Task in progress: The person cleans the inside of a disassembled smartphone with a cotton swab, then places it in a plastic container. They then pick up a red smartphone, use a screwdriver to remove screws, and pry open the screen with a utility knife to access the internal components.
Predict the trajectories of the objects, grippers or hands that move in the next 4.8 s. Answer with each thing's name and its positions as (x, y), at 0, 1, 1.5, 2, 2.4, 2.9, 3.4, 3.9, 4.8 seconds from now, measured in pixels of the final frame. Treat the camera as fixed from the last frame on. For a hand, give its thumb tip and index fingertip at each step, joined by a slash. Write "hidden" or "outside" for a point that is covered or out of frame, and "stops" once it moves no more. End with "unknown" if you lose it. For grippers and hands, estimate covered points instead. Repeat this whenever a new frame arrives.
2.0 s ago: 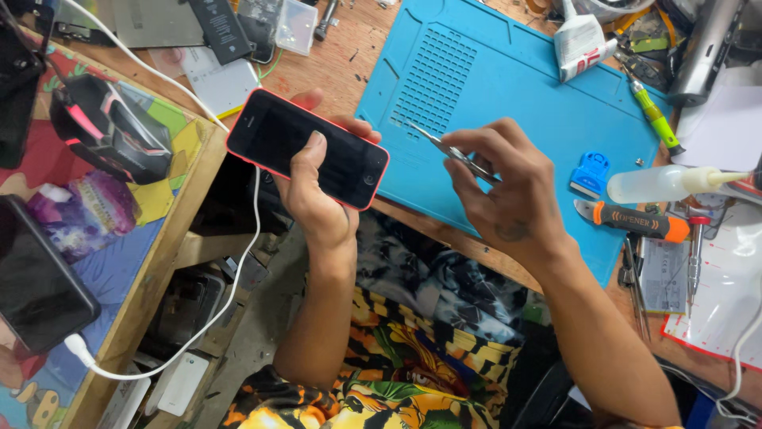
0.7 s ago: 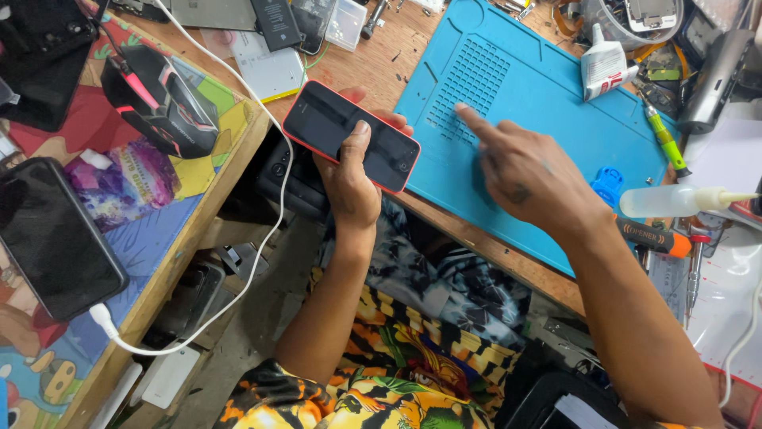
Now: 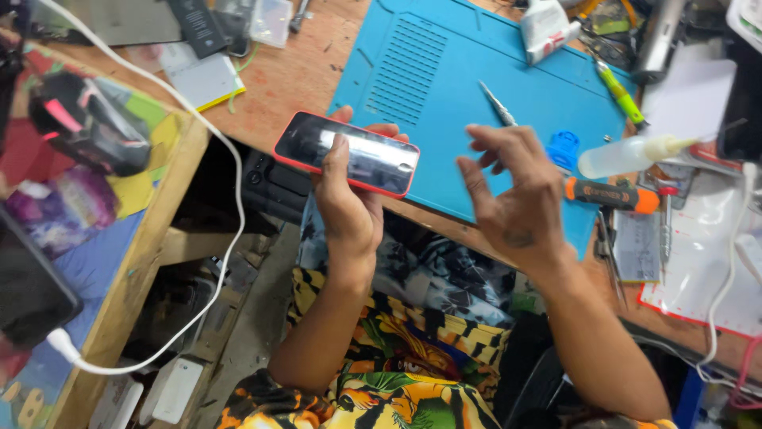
red smartphone: (346, 155) (478, 186) (466, 174) (460, 172) (461, 173) (463, 176) (462, 174) (464, 174) (468, 178)
orange and black opener knife: (607, 193) (607, 193) (589, 186) (636, 215) (582, 215) (587, 202) (576, 195) (563, 200) (594, 195)
left hand: (332, 138)/(345, 107) (479, 220)/(484, 158) (479, 219)/(471, 143) (471, 214)/(460, 145) (476, 213)/(463, 150) (477, 209)/(464, 151) (477, 209)/(464, 152) (477, 208)/(463, 150) (478, 209)/(470, 151)
right hand: (459, 165)/(472, 127) (529, 203)/(548, 163) (609, 210)/(621, 182) (639, 236)/(661, 209) (566, 222)/(574, 201) (551, 192)/(568, 183) (533, 189)/(557, 179) (522, 189)/(550, 182) (563, 190)/(567, 175)

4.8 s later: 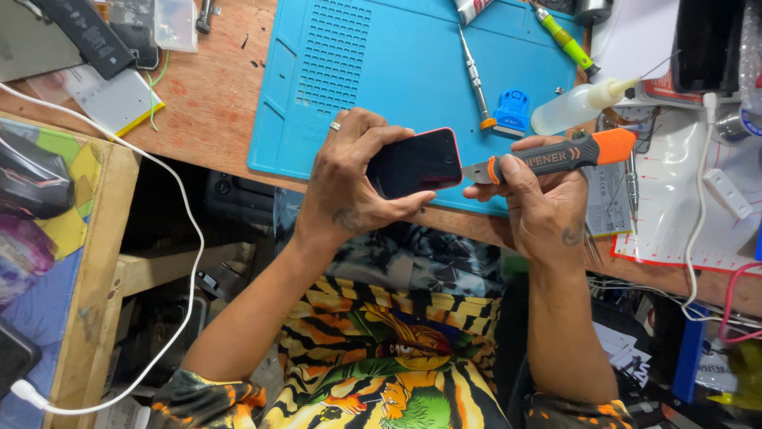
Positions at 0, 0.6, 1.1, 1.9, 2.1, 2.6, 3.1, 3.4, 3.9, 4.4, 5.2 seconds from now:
red smartphone: (411, 164) (407, 166) (407, 162) (407, 165) (405, 166) (412, 166) (413, 167) (412, 168) (410, 170) (412, 172) (421, 183)
orange and black opener knife: (550, 157) (557, 160) (545, 158) (548, 164) (546, 165) (574, 171) (557, 157) (554, 150) (548, 146) (568, 159) (578, 164)
left hand: (428, 195)/(406, 136) (429, 197)/(404, 131) (427, 198)/(407, 127) (424, 199)/(411, 128) (426, 201)/(413, 131) (431, 198)/(413, 130) (432, 198)/(413, 130) (430, 201)/(413, 133) (430, 205)/(413, 135) (431, 208)/(417, 137) (427, 217)/(437, 153)
right hand: (512, 159)/(515, 143) (505, 165)/(518, 145) (514, 167)/(514, 142) (513, 177)/(514, 150) (512, 177)/(513, 149) (522, 162)/(537, 146) (497, 147)/(518, 139) (500, 148)/(517, 133) (506, 158)/(514, 135) (520, 161)/(532, 141) (516, 169)/(534, 151)

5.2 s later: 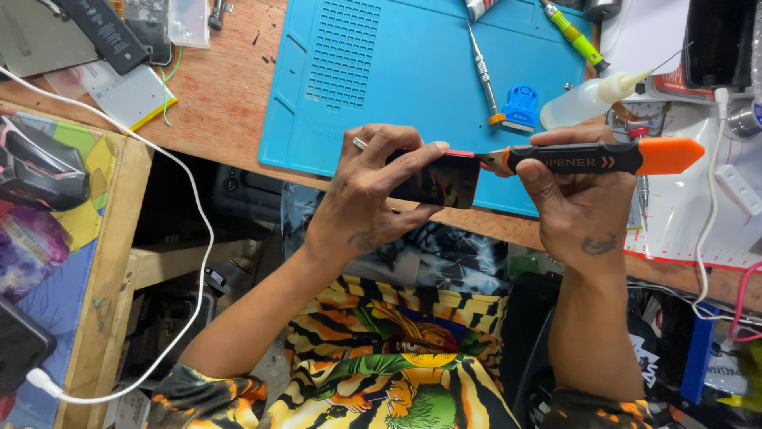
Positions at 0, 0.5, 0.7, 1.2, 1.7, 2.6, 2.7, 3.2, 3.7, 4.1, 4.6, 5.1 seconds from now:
red smartphone: (429, 178) (429, 182) (431, 184) (428, 185) (430, 189) (419, 158) (419, 157) (449, 189) (460, 183) (461, 136) (447, 149) (444, 155)
orange and black opener knife: (587, 158) (556, 155) (547, 164) (534, 140) (524, 105) (493, 143) (495, 142) (507, 183) stops
left hand: (434, 211)/(445, 147) (435, 216)/(444, 154) (435, 217)/(444, 156) (433, 214)/(440, 157) (432, 215)/(442, 160) (444, 187)/(417, 129) (444, 186)/(419, 131) (457, 227)/(465, 148) (439, 227)/(496, 167) (447, 222)/(432, 119) (433, 219)/(433, 120) (439, 224)/(435, 107)
right hand: (524, 163)/(542, 146) (501, 177)/(510, 152) (497, 176)/(506, 152) (482, 172)/(492, 146) (481, 150)/(486, 136) (513, 171)/(529, 151) (518, 173)/(534, 158) (601, 196)/(539, 154) (519, 200)/(466, 152) (470, 216)/(485, 102) (438, 233)/(481, 95) (425, 236)/(476, 95)

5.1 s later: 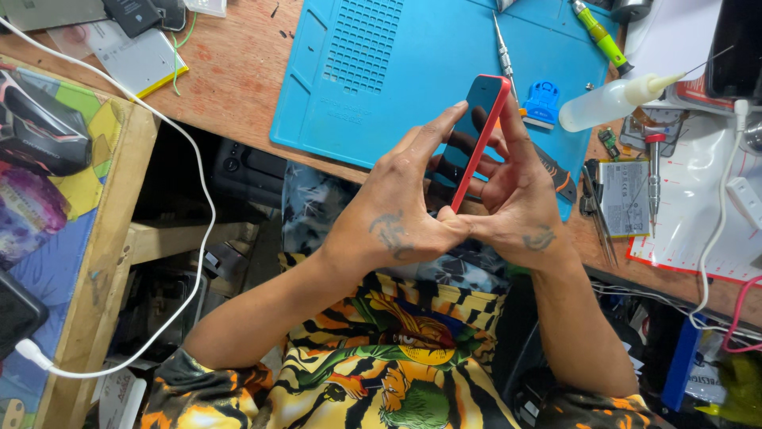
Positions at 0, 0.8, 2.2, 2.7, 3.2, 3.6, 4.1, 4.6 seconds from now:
red smartphone: (468, 145) (454, 141) (464, 140) (464, 139) (473, 143) (480, 148) (442, 153) (415, 132)
left hand: (458, 215)/(464, 95) (466, 209)/(437, 68) (475, 205)/(438, 74) (468, 206)/(429, 69) (472, 212)/(445, 75) (473, 214)/(452, 78) (438, 152)/(428, 116) (422, 175)/(396, 106)
right hand: (443, 226)/(505, 86) (453, 214)/(457, 145) (482, 147)/(492, 123) (490, 133)/(484, 60) (507, 97)/(494, 73) (524, 89)/(508, 75) (482, 90)/(473, 71) (435, 211)/(465, 127)

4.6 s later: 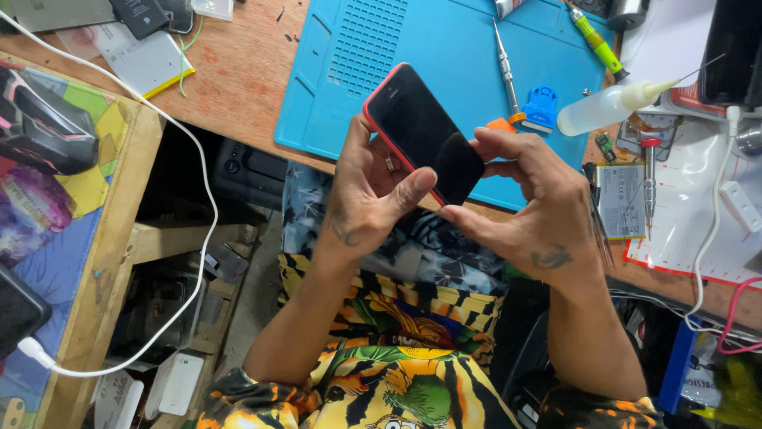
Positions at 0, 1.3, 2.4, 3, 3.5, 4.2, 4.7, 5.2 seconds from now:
red smartphone: (424, 135) (426, 158) (434, 159) (429, 153) (434, 160) (439, 158) stops
left hand: (431, 177)/(405, 109) (436, 203)/(411, 110) (400, 192)/(380, 126) (404, 188)/(403, 111) stops
right hand: (442, 212)/(474, 130) (452, 210)/(467, 129) (456, 201)/(475, 121) (440, 186)/(497, 66) (451, 195)/(468, 144) (441, 199)/(459, 140) (459, 200)/(482, 140) (520, 132)/(531, 103)

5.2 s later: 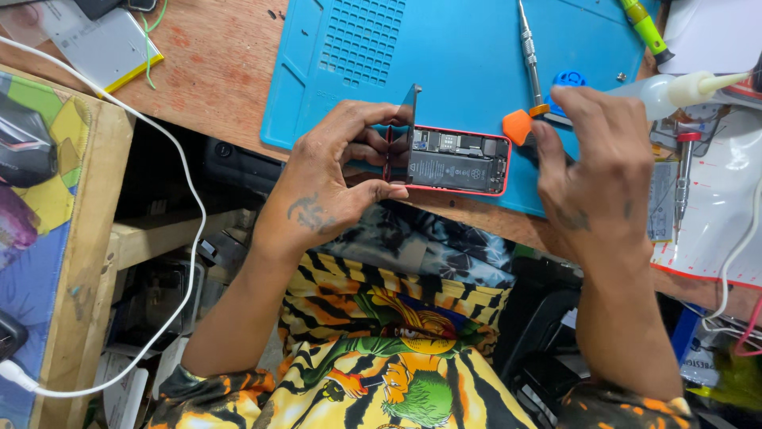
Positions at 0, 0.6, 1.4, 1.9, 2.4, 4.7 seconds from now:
red smartphone: (449, 160) (447, 160) (447, 162) (439, 166) (427, 156) (451, 169)
silver screwdriver with orange cap: (529, 55) (522, 61) (512, 72) (628, 55) hidden hidden
silver screwdriver with red cap: (682, 187) (682, 187) (682, 187) (682, 187) (682, 187) outside
right hand: (542, 130)/(558, 99) (538, 106)/(545, 78) (531, 107)/(520, 83) (622, 97)/(654, 78) unknown

